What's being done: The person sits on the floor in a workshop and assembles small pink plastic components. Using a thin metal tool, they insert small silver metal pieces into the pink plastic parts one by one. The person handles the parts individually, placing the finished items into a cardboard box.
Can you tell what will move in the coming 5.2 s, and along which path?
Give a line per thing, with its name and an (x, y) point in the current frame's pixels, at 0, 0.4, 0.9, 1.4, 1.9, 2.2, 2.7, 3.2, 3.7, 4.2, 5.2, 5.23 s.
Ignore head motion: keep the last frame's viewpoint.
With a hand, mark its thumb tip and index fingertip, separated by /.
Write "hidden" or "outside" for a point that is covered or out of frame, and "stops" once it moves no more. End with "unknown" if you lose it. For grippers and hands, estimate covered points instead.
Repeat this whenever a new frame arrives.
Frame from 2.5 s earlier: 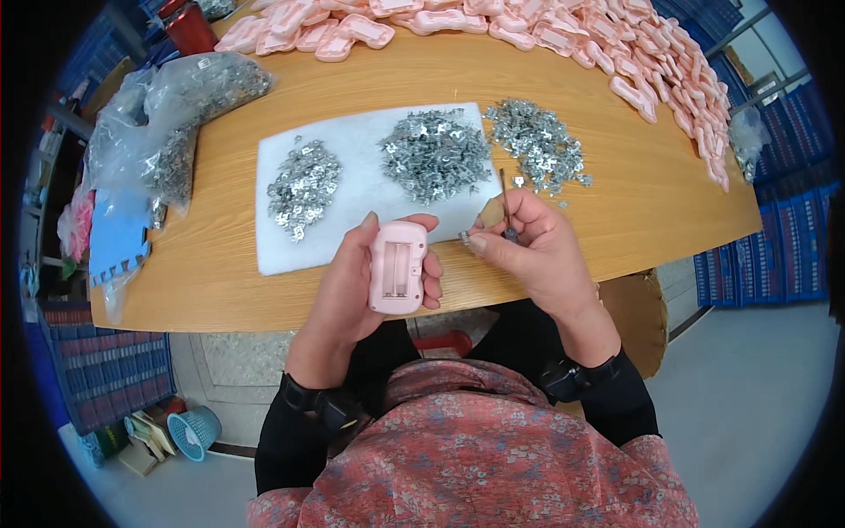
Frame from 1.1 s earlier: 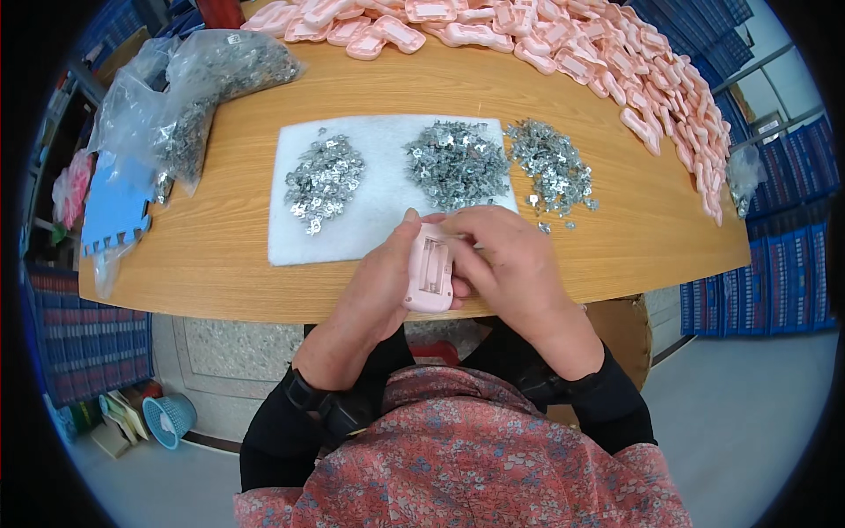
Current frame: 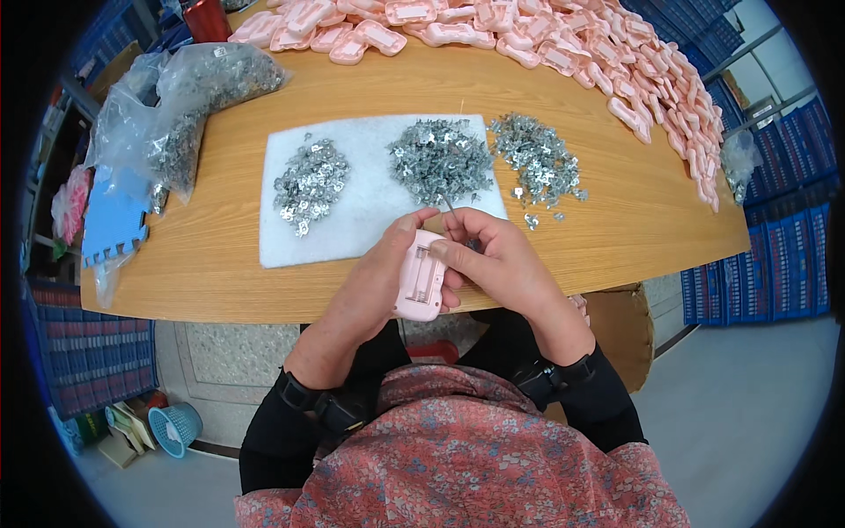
pink plastic shell: (422, 276) (438, 284) (398, 261) (400, 255) (413, 253) (443, 279) (470, 285) (553, 287) hidden hidden hidden hidden
pink plastic shell: (382, 37) (382, 37) (382, 37) (382, 37) (382, 37) (382, 37) (382, 37) (382, 37) (382, 37) (385, 39) (376, 229) (372, 239)
thin metal screwdriver: (453, 213) (468, 218) (485, 238) (428, 341) (507, 254) (533, 246) (528, 252) (596, 296) (602, 259) (606, 228) (523, 221) (519, 218)
left hand: (407, 217)/(438, 221) (425, 260)/(438, 233) (399, 227)/(437, 232) (404, 221)/(431, 219) (414, 218)/(469, 223) (442, 243)/(488, 265) (480, 258)/(522, 274) (541, 271)/(537, 255) (519, 254)/(522, 241) (378, 44)/(386, 29) (372, 219)/(389, 192) (369, 236)/(390, 205)
right hand: (439, 250)/(436, 240) (450, 253)/(445, 241) (473, 257)/(458, 242) (442, 311)/(437, 290) (494, 272)/(498, 252) (503, 266)/(503, 240) (497, 275)/(500, 257) (578, 305)/(576, 282) (633, 339)/(633, 334) (602, 235)/(606, 228) (521, 226)/(527, 219) (517, 223)/(523, 215)

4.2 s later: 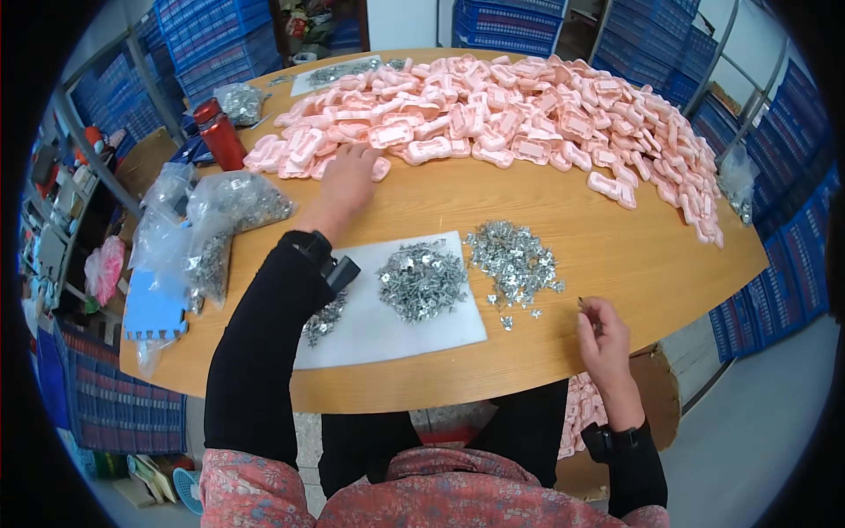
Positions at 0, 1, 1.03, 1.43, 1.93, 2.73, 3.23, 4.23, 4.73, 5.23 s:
pink plastic shell: (372, 165) (365, 345) (363, 352) (377, 385) (382, 383) (385, 376) (407, 382) (412, 381) stops
thin metal screwdriver: (586, 312) (497, 323) (492, 321) (511, 295) (530, 300) (506, 318) (485, 333) hidden hidden hidden
small silver metal contact: hidden hidden hidden hidden hidden (504, 325) (450, 353) (417, 360) stops
left hand: (367, 172)/(372, 155) (355, 340)/(375, 314) (355, 352)/(377, 324) (344, 357)/(384, 344) (359, 352)/(394, 342) (390, 365)/(402, 336) (381, 341)/(430, 347) (389, 343)/(432, 348) stops
right hand: (583, 319)/(587, 311) (496, 328)/(500, 321) (491, 326)/(496, 318) (512, 301)/(511, 290) (520, 306)/(524, 299) (516, 328)/(520, 322) (463, 356)/(467, 356) (428, 363)/(430, 355) (429, 365)/(430, 356) (428, 358)/(434, 344)

